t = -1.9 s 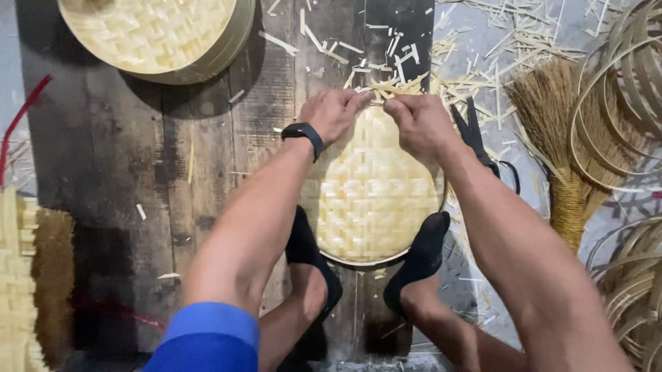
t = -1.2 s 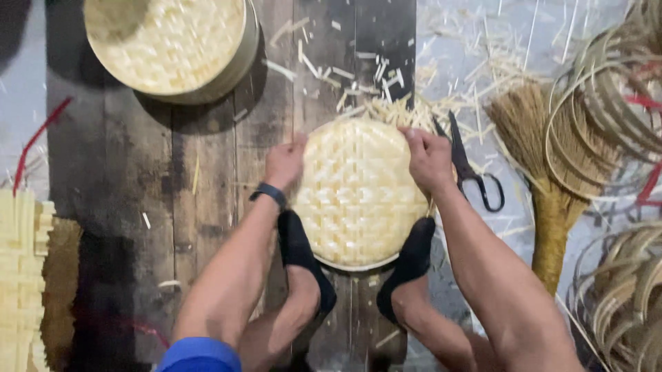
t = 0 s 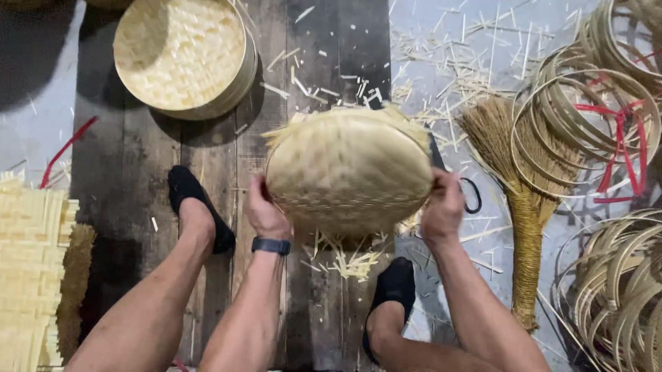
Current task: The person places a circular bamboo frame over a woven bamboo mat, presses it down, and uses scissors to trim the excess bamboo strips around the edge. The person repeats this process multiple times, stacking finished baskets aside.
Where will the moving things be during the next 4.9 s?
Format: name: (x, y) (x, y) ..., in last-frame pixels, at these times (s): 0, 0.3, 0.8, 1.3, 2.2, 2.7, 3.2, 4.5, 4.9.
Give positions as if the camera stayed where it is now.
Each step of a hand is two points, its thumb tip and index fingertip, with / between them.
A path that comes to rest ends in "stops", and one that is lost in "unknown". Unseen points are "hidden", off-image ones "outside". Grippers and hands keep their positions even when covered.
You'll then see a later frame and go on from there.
round woven bamboo basket: (349, 170) (354, 194) (350, 197) (341, 194) (339, 197) (340, 202) (335, 201) (334, 207) (331, 208)
round wooden mold: hidden (354, 195) (349, 197) (341, 194) (339, 197) (340, 202) (335, 202) (334, 207) (331, 209)
black scissors: (447, 178) (447, 178) (445, 179) (443, 200) (413, 180) (418, 177) (418, 177) (387, 167) (389, 172)
left hand: (249, 178)/(267, 173) (280, 176)/(285, 175) (387, 174)/(328, 162) (379, 208)/(360, 166) (375, 215)/(359, 167) (364, 233)/(365, 182) (360, 230)/(351, 182) (348, 240)/(352, 202) (381, 208)/(333, 172)
right hand: (447, 173)/(419, 174) (437, 182)/(408, 185) (447, 212)/(462, 196) (436, 229)/(455, 226) (429, 205)/(446, 203) (442, 188)/(452, 191) (440, 193)/(454, 194) (417, 187)/(431, 181) (401, 196)/(430, 181)

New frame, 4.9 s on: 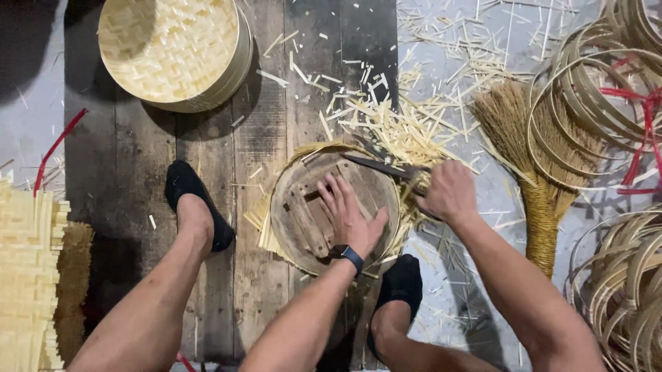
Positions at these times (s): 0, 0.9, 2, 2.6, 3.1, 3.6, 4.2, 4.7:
round woven bamboo basket: (334, 210) (337, 212) (336, 208) (336, 211) (337, 213) (336, 218) (345, 218) (350, 217)
round wooden mold: (334, 211) (337, 212) (336, 208) (336, 211) (337, 213) (336, 218) (347, 218) (351, 219)
black scissors: (396, 169) (408, 176) (393, 171) (388, 169) (384, 166) (453, 157) (457, 181) (457, 181)
left hand: (387, 209)/(336, 172) (364, 251)/(365, 192) (381, 232)/(354, 191) (367, 254)/(358, 206) (346, 269)/(360, 220) (355, 247)/(349, 232) (392, 165)/(380, 163) (352, 150)/(342, 154)
right hand: (409, 195)/(441, 179) (431, 186)/(446, 179) (412, 190)/(437, 179) (415, 183)/(432, 174) (410, 190)/(432, 177) (451, 199)/(476, 195) (405, 217)/(410, 216) (416, 198)/(419, 202)

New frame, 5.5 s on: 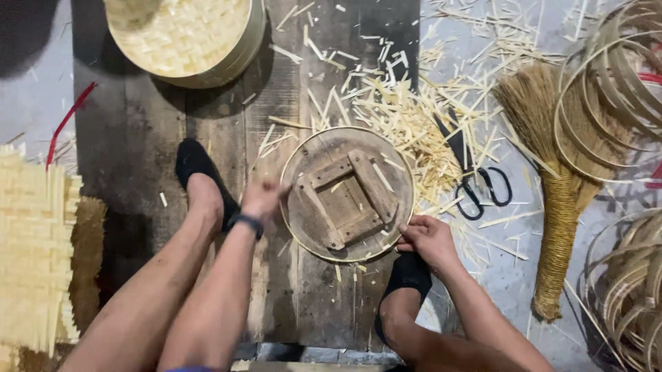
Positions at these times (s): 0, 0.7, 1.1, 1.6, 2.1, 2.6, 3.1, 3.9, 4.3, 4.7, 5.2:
round woven bamboo basket: (346, 194) (355, 173) (354, 174) (336, 176) (338, 145) (335, 159) (350, 164) (171, 7) (189, 22) stops
round wooden mold: (346, 195) (352, 177) (352, 177) (341, 177) (423, 234) (396, 221) (328, 191) (328, 191) (328, 191) (328, 191) hidden
square woven bamboo mat: (35, 248) (35, 248) (35, 248) (35, 248) (35, 248) (35, 248) (35, 248) (35, 248) (35, 248) outside (353, 133)
left hand: (288, 187)/(283, 190) (319, 224)/(317, 222) (292, 179)/(287, 174) (290, 191)/(294, 186) (297, 161)/(288, 133) (258, 111)/(265, 135) (412, 223)/(406, 190) (203, 80)/(218, 62) (177, 109)/(139, 63) outside (301, 264)/(311, 242)
right hand: (403, 225)/(405, 223) (409, 205)/(416, 206) (399, 204)/(412, 188) (323, 195)/(333, 170) (437, 209)/(417, 192) (432, 221)/(407, 212) (428, 232)/(413, 246) (435, 235)/(416, 241) (437, 227)/(413, 230) (388, 224)/(375, 248) (460, 203)/(420, 204)

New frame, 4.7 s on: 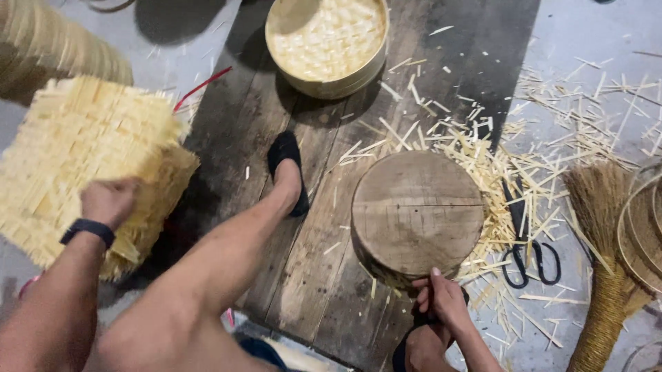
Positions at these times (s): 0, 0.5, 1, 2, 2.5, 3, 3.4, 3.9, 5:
square woven bamboo mat: (88, 165) (434, 181) (429, 224) (435, 227) (420, 233) (443, 233) stops
thin bamboo hoop: hidden hidden hidden hidden outside outside (490, 259) (474, 218) (431, 219)
left hand: (117, 170)/(113, 180) (383, 272)/(401, 255) (367, 203)/(356, 196) (374, 213)/(367, 205) (366, 214)/(356, 207) (379, 203)/(355, 167) (437, 169)/(443, 181) (385, 169)/(388, 184) (369, 204)/(368, 193)
right hand: (442, 272)/(421, 292) (531, 270)/(489, 259) (485, 259)/(498, 257) (429, 259)/(438, 231) (630, 274)/(658, 264) (660, 298)/(652, 286) (654, 305)/(627, 263) (607, 230)/(596, 205) (501, 244)/(512, 231)

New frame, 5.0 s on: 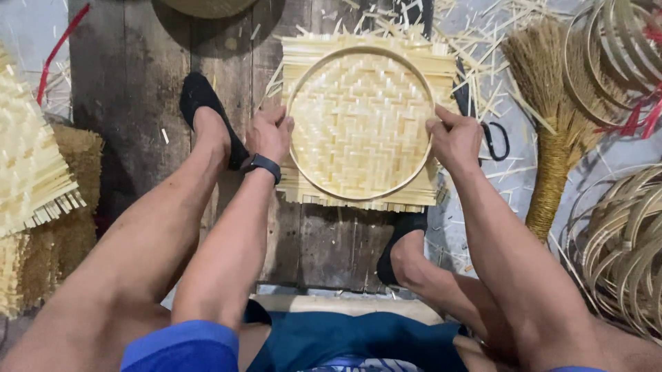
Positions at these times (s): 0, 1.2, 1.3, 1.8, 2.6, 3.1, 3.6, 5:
black scissors: (474, 119) (474, 119) (474, 119) (474, 119) (474, 119) (474, 119) (474, 119) (459, 141)
square woven bamboo mat: (362, 124) (362, 124) (362, 124) (380, 98) (366, 118) (357, 121) (361, 124) (359, 156)
thin bamboo hoop: (361, 122) (368, 130) (367, 129) (377, 114) (366, 129) (356, 125) (360, 125) (356, 155)
left hand: (290, 121)/(286, 109) (298, 121)/(293, 119) (301, 117)/(296, 114) (370, 38)/(372, 36) (360, 45)/(344, 55) (301, 61)/(300, 80) (280, 95)/(277, 103) (375, 109)/(372, 90)
right hand: (430, 127)/(438, 110) (441, 131)/(443, 128) (439, 130)/(443, 127) (330, 178)/(336, 139) (415, 47)/(415, 62) (437, 68)/(433, 75) (505, 104)/(486, 111) (458, 176)/(472, 165)

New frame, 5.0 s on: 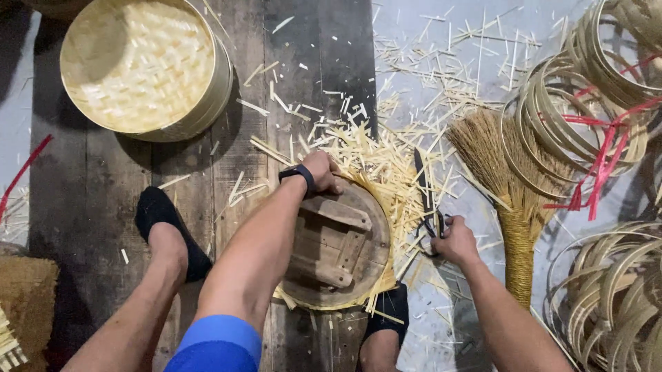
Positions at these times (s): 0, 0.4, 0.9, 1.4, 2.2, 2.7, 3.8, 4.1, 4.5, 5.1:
round wooden mold: (326, 242) (330, 231) (328, 230) (327, 228) (322, 227) (320, 226) (330, 229) stops
black scissors: (429, 207) (434, 239) (418, 220) (396, 188) (381, 183) (387, 189) (408, 230) (409, 225) (397, 207) (407, 201)
square woven bamboo mat: (329, 243) (332, 232) (330, 231) (327, 229) (323, 227) (321, 226) (329, 230) (328, 233) (328, 230) (328, 227)
thin bamboo hoop: (326, 242) (330, 231) (327, 230) (326, 228) (323, 227) (321, 226) (330, 229) stops
left hand: (339, 194)/(335, 174) (337, 192)/(308, 165) (347, 224)/(295, 180) (325, 198)/(289, 171) (369, 220)/(315, 189) (363, 246)/(337, 189) (385, 231)/(331, 206) (386, 217)/(331, 205) (382, 219)/(330, 206) (381, 242)/(339, 207)
right hand: (434, 243)/(446, 228) (427, 258)/(447, 261) (428, 238)/(446, 246) (422, 207)/(437, 206) (405, 205)/(419, 197) (408, 204)/(425, 203) (413, 252)/(437, 237) (419, 249)/(432, 253) (411, 230)/(426, 224) (428, 222)/(441, 216)

